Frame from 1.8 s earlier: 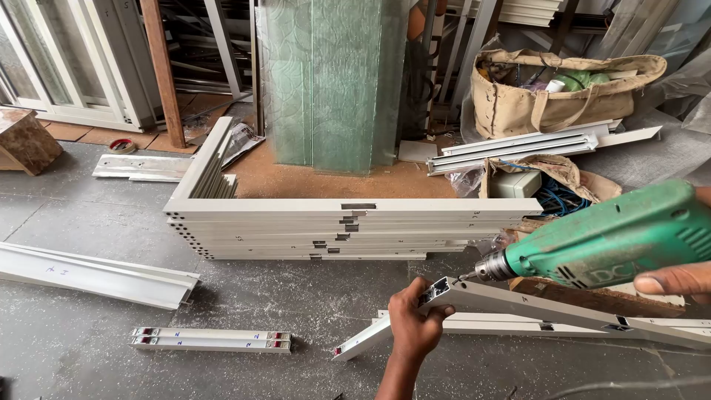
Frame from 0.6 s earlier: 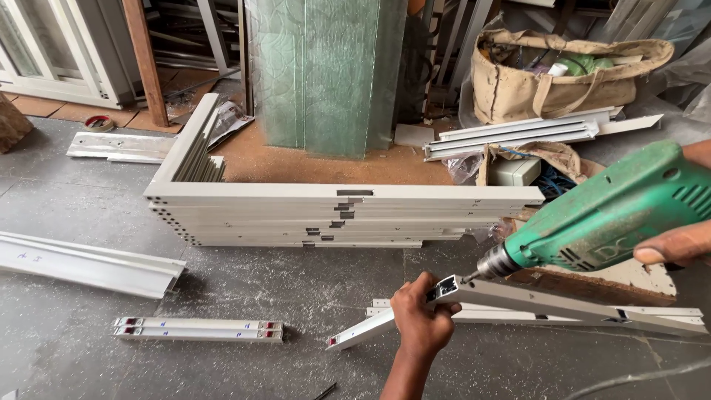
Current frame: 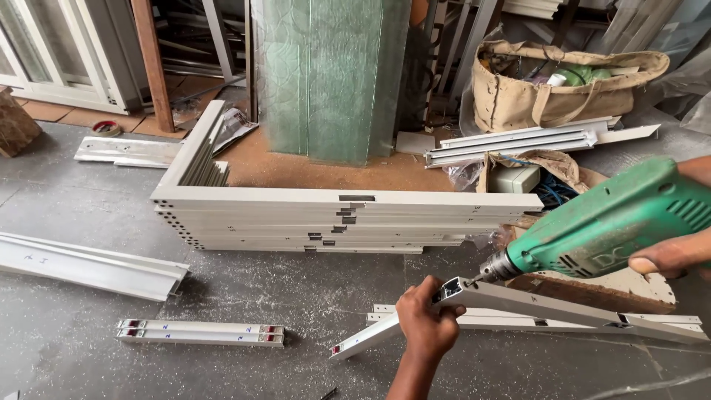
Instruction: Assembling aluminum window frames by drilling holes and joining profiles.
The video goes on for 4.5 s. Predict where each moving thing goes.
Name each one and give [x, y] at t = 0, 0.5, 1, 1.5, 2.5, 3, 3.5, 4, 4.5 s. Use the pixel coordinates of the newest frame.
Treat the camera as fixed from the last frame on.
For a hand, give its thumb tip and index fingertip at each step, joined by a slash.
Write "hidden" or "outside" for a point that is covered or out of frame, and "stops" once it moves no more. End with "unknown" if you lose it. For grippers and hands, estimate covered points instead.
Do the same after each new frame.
green electric drill: [605, 226] [625, 248] [541, 365] hidden hidden hidden hidden hidden outside
L-shaped white aluminum frame: [550, 308] [568, 321] [586, 329] [583, 325] [236, 297] [307, 202] [307, 206] [306, 208] [346, 199]
left hand: [460, 302]/[443, 300] [462, 308]/[449, 308] [462, 307]/[452, 301] [469, 311]/[456, 303] outside [85, 247]/[79, 239] [90, 236]/[97, 229] [118, 218]/[124, 216] [153, 200]/[156, 197]
right hand: [631, 266]/[624, 221] [635, 284]/[639, 250] [572, 379]/[580, 361] [486, 367]/[512, 354] [494, 325]/[479, 293] [392, 208]/[390, 188] [371, 218]/[379, 197] [359, 223]/[364, 201] outside

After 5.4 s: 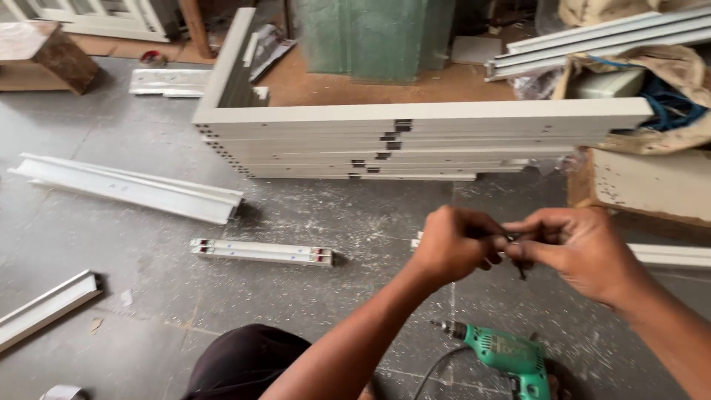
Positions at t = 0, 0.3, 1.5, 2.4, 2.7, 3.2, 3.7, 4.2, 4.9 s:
long white aluminum profile: [667, 260] [667, 260] [667, 260] [665, 254] [665, 253] [663, 253] [662, 253] [665, 255] [620, 249]
small black screws: [517, 253] [528, 239] [680, 177] [547, 224] [534, 227] [519, 228] [531, 230] [539, 233] [524, 235]
left hand: [500, 241]/[503, 239] [507, 212]/[511, 217] [413, 268]/[399, 239] [510, 236]/[506, 219] [509, 238]/[505, 221] [501, 237]/[499, 224] [501, 237]/[495, 223] [515, 244]/[510, 232] [517, 248]/[512, 230]
right hand: [507, 242]/[506, 231] [548, 232]/[545, 225] [665, 178]/[678, 170] [547, 216]/[555, 215] [531, 228]/[539, 227] [525, 234]/[530, 235] [540, 237]/[531, 232] [555, 228]/[555, 219] [527, 253]/[533, 246]

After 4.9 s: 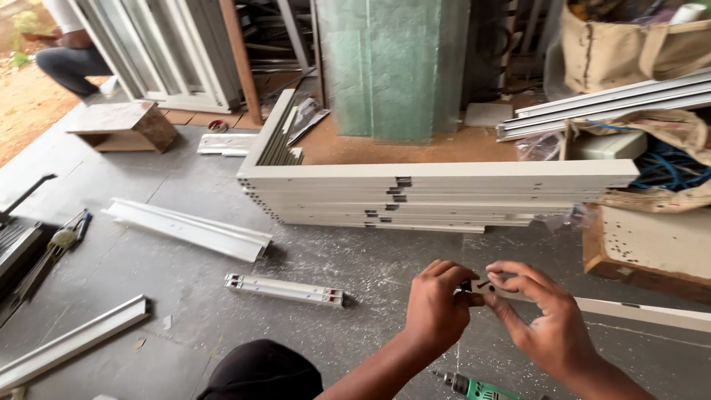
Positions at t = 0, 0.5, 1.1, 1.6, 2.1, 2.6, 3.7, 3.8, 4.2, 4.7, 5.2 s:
long white aluminum profile: [611, 309] [639, 319] [619, 329] [625, 315] [642, 300] [697, 341] [662, 332] stops
short aluminum profile with red rollers: [283, 293] [283, 293] [283, 293] [283, 293] [287, 299] [399, 278] [452, 307] stops
left hand: [480, 296]/[473, 279] [485, 304]/[482, 289] [399, 250]/[389, 244] [326, 304]/[330, 299] [347, 300]/[346, 307] [395, 276]/[399, 268] [459, 299]/[455, 279] [458, 300]/[455, 281] [458, 300]/[455, 286] stops
right hand: [488, 302]/[494, 295] [501, 304]/[506, 301] [528, 327]/[478, 303] [515, 315]/[509, 298] [507, 305]/[481, 271] [536, 293]/[473, 268] [544, 287]/[480, 266] [544, 288]/[479, 265] [540, 292]/[478, 268] stops

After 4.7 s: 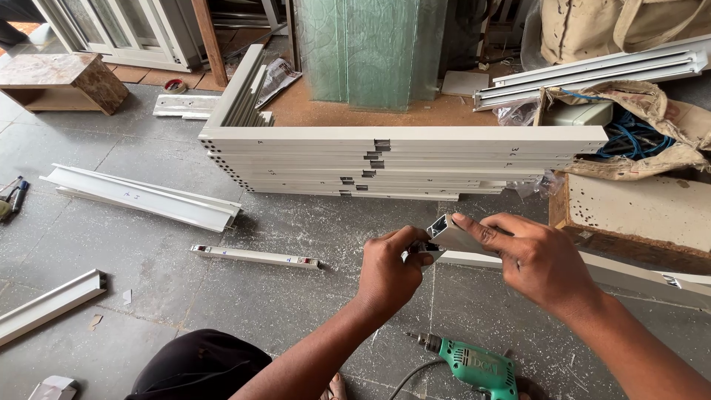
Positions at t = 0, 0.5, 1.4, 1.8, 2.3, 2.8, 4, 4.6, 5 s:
long white aluminum profile: [611, 274] [614, 274] [615, 273] [613, 273] [613, 275] [625, 278] [635, 285] [633, 281] [622, 275]
short aluminum profile with red rollers: [416, 253] [416, 254] [414, 255] [411, 256] [405, 266] [394, 284] [400, 286] [402, 279] [398, 273]
left hand: [427, 252]/[426, 242] [428, 251]/[427, 242] [429, 251]/[428, 242] [428, 252]/[428, 244] [437, 254]/[421, 219] [457, 257]/[451, 238] [468, 268]/[457, 237] [477, 266]/[472, 244] [486, 262]/[470, 244]
right hand: [509, 247]/[452, 223] [505, 247]/[449, 222] [504, 242]/[454, 221] [505, 242]/[454, 220] [503, 238]/[460, 207] [521, 254]/[470, 224] [502, 272]/[494, 247] [483, 269]/[494, 234] [485, 241]/[498, 241]

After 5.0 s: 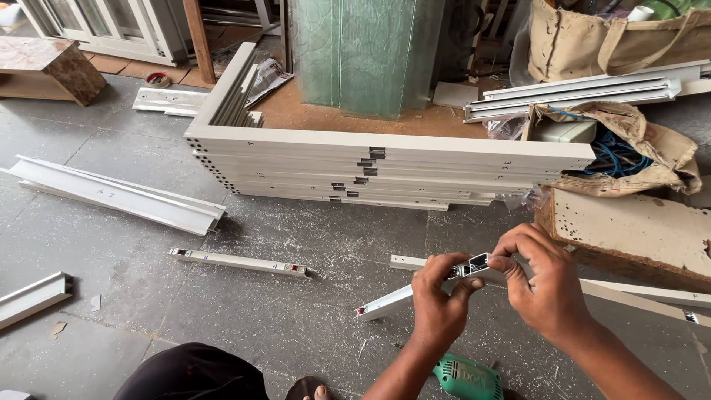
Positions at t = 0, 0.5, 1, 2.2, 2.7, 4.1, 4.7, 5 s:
long white aluminum profile: [622, 299] [622, 297] [622, 298] [616, 292] [621, 291] [649, 301] stops
short aluminum profile with red rollers: [404, 293] [404, 292] [407, 294] [400, 307] [402, 308] [388, 311] [406, 313] [399, 303]
small black screws: [506, 262] [504, 261] hidden [493, 243] hidden hidden hidden [496, 257]
left hand: [484, 279]/[469, 260] [484, 277]/[469, 263] [487, 280]/[473, 264] [464, 270]/[455, 247] [468, 274]/[457, 249] [469, 285]/[461, 241] [479, 285]/[463, 244] [468, 280]/[464, 260]
right hand: [486, 259]/[499, 259] [481, 264]/[499, 258] [485, 258]/[493, 255] [489, 268]/[494, 253] [481, 256]/[481, 248] [488, 257]/[507, 257] [510, 257]/[504, 258] [503, 254]/[501, 251]

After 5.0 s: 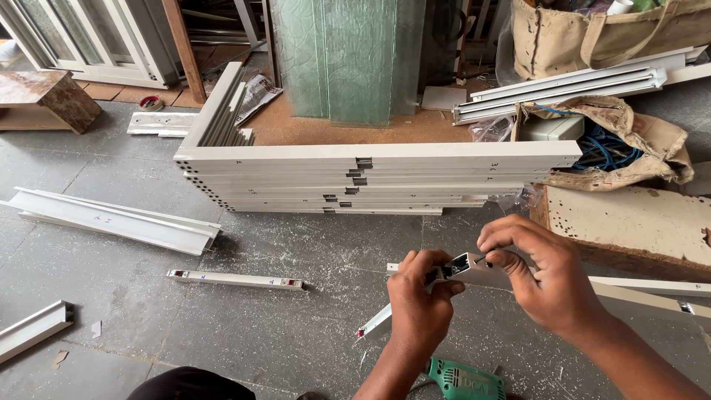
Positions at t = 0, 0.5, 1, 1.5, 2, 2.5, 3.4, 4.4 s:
long white aluminum profile: [628, 294] [630, 297] [623, 289] [612, 295] [616, 298] [624, 297] [616, 310] [584, 296]
short aluminum profile with red rollers: [389, 311] [384, 320] [379, 323] [373, 313] [378, 312] [379, 302] [379, 294] [377, 291]
small black screws: [480, 260] hidden hidden hidden hidden [467, 261] [464, 258] [462, 258]
left hand: [457, 284]/[451, 265] [446, 279]/[438, 262] [445, 277]/[431, 249] [437, 278]/[423, 247] [442, 283]/[430, 267] [446, 283]/[434, 266] [457, 281]/[444, 269] [461, 281]/[438, 272]
right hand: [487, 257]/[484, 254] [484, 290]/[487, 259] [484, 265]/[459, 238] [470, 275]/[448, 253] [462, 270]/[466, 260] [473, 301]/[474, 258] [484, 293]/[483, 280] [501, 336]/[530, 301]

